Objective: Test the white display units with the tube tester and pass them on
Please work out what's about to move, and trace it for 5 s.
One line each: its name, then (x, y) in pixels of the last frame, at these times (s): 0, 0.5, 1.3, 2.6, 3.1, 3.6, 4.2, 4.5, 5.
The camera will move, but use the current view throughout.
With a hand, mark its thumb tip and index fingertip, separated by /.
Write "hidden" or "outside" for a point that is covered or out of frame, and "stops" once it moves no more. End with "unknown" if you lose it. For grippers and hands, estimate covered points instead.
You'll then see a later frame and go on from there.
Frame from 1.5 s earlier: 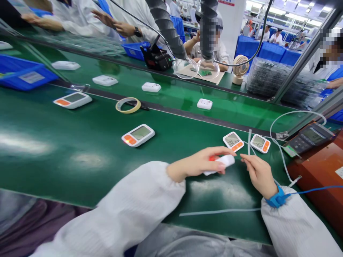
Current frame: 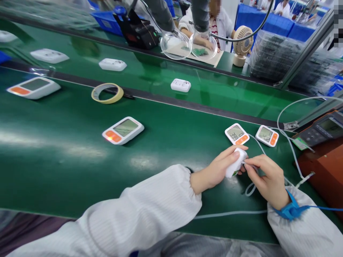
white display unit with orange buttons: (236, 163) (237, 164) (239, 165) (236, 164) (233, 152) (243, 154) (244, 155) stops
translucent air tube: (250, 190) (248, 192) (250, 195) (256, 193) (273, 153) stops
left hand: (242, 152)/(247, 150) (244, 154)/(248, 151) (243, 166)/(247, 153) (241, 160)/(243, 149) (235, 146)/(230, 134) (247, 167)/(241, 138) (247, 169)/(244, 143) stops
right hand: (247, 166)/(244, 164) (246, 167)/(244, 169) (245, 170)/(244, 176) (244, 165)/(242, 167) (242, 170)/(242, 148) (246, 162)/(246, 143) stops

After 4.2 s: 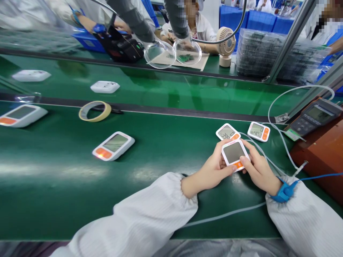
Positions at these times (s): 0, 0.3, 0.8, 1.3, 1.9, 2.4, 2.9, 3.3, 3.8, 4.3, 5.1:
white display unit with orange buttons: (235, 154) (235, 155) (235, 155) (236, 156) (235, 155) (235, 155) (235, 156) (235, 156) (235, 155) (235, 156) (243, 157)
left hand: (239, 167)/(234, 141) (239, 167)/(234, 142) (240, 168)/(234, 143) (240, 169)/(235, 142) (240, 167)/(233, 143) (240, 168)/(233, 142) (240, 167)/(233, 142) (240, 167)/(233, 142) (241, 167)/(233, 142) (240, 166)/(233, 143) (236, 165)/(237, 149)

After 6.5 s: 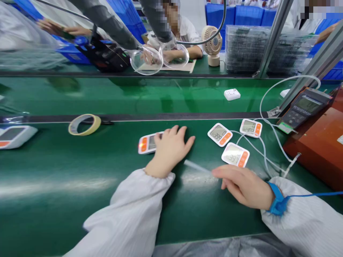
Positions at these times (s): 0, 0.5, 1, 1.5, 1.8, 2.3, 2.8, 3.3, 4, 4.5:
white display unit with orange buttons: (153, 143) (188, 150) (213, 180) (219, 179) (221, 170) (215, 173) (214, 174) (214, 173) (216, 176) (216, 176)
translucent air tube: (210, 173) (244, 198) hidden hidden hidden (236, 169) (250, 201) (250, 203) hidden hidden
left hand: (192, 136)/(187, 127) (195, 143)/(197, 136) (218, 156)/(224, 160) (208, 153)/(228, 156) (216, 160)/(221, 145) (213, 168)/(229, 150) (214, 174)/(226, 149) (213, 175)/(226, 150) (217, 183)/(226, 153) (217, 189)/(224, 152)
right hand: (228, 181)/(211, 179) (236, 168)/(234, 159) (231, 184)/(219, 186) (223, 208)/(224, 177) (227, 177)/(224, 160) (236, 167)/(227, 167) (228, 170)/(225, 174) (226, 175)/(225, 179) (225, 177)/(226, 184) (227, 180)/(226, 184)

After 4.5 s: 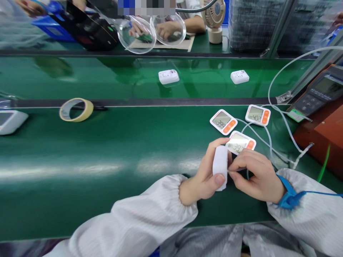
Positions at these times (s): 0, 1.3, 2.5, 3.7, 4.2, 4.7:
white display unit with orange buttons: (220, 168) (228, 150) (231, 148) stops
left hand: (222, 181)/(228, 141) (225, 148)/(226, 133) (235, 163)/(227, 134) stops
right hand: (232, 171)/(232, 175) (232, 163)/(236, 134) (238, 154)/(236, 131) stops

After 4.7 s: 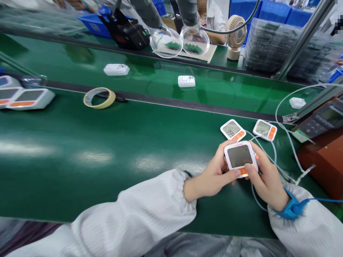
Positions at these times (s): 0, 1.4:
white display unit with orange buttons: (241, 158) (221, 190)
left hand: (244, 172)/(238, 143) (215, 128)/(219, 134)
right hand: (246, 164)/(247, 142) (228, 189)/(219, 176)

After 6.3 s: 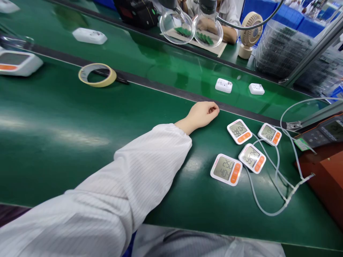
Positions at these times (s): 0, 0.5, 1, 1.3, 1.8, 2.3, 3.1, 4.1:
white display unit with orange buttons: (252, 158) (252, 158) (252, 158) (252, 158) (252, 158) (252, 158) (251, 159) (238, 128)
white display unit with orange buttons: (240, 131) (240, 131) (240, 131) (238, 131) (243, 129) (235, 129) (229, 120) (228, 117)
translucent air tube: (271, 161) (271, 161) (271, 161) hidden hidden hidden hidden (262, 155)
left hand: (218, 111)/(218, 113) (217, 110)/(217, 112) (224, 126)/(225, 128) (226, 129)/(226, 132) (242, 135)/(241, 130) (238, 127)/(240, 127) (232, 128)/(230, 118) (239, 135)/(239, 129)

